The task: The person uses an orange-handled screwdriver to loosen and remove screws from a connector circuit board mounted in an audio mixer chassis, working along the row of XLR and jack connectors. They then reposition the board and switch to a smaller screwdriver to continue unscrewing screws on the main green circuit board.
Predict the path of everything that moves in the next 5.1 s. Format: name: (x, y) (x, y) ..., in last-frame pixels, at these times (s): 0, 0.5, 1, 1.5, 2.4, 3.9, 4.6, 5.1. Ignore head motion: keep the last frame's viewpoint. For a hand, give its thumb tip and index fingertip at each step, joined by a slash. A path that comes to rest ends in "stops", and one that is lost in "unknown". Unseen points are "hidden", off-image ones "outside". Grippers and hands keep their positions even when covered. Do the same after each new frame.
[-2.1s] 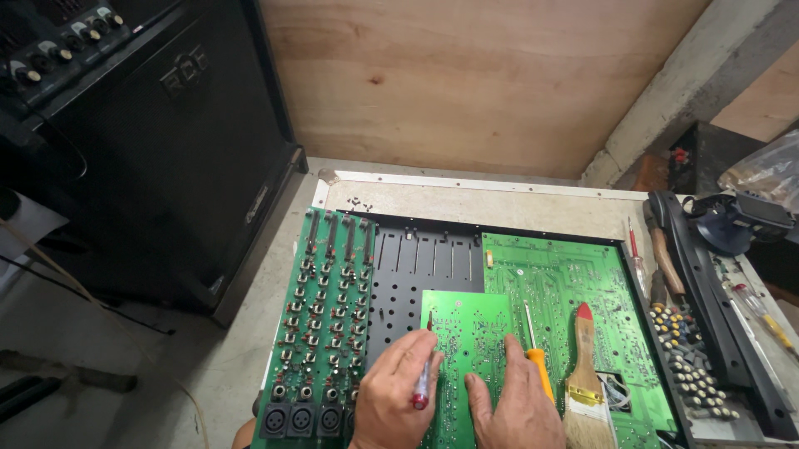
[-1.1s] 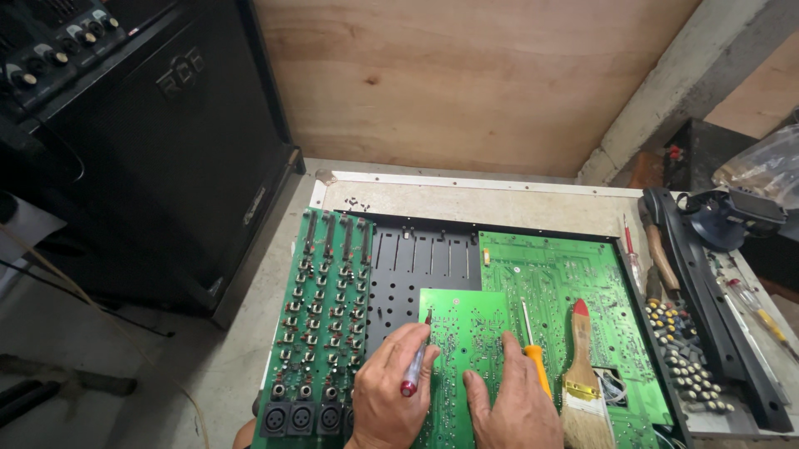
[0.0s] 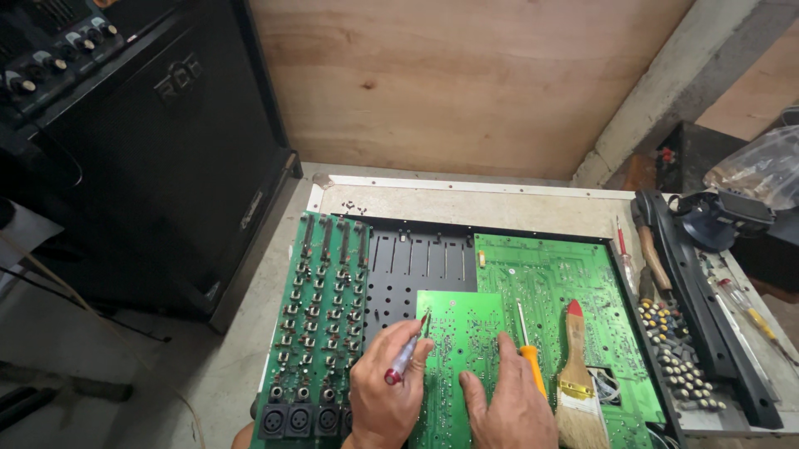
small clear screwdriver with red cap: (407, 350) (422, 361) (427, 365) (409, 352) (398, 351) stops
left hand: (429, 340)/(412, 320) (438, 352)/(429, 331) (441, 355)/(432, 332) (432, 341)/(415, 323) (417, 345)/(406, 331) (420, 339)/(404, 329) (425, 345)/(410, 330) (423, 341)/(413, 326)

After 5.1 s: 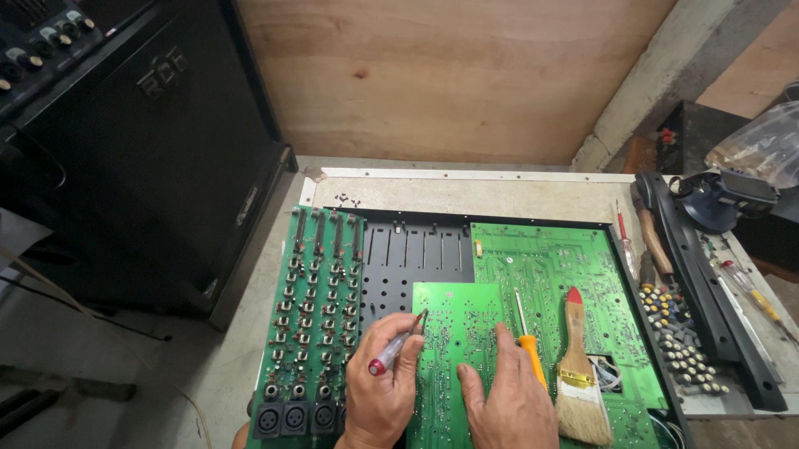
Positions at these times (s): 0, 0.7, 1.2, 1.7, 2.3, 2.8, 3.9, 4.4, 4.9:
small clear screwdriver with red cap: (396, 344) (400, 340) (411, 349) (410, 356) (386, 346) (389, 347) (406, 372) (397, 357) (394, 352)
left hand: (418, 337)/(407, 322) (423, 330)/(413, 320) (430, 341)/(418, 323) (431, 345)/(420, 327) (409, 337)/(402, 323) (412, 337)/(402, 322) (424, 353)/(418, 334) (419, 348)/(412, 333) (414, 345)/(402, 330)

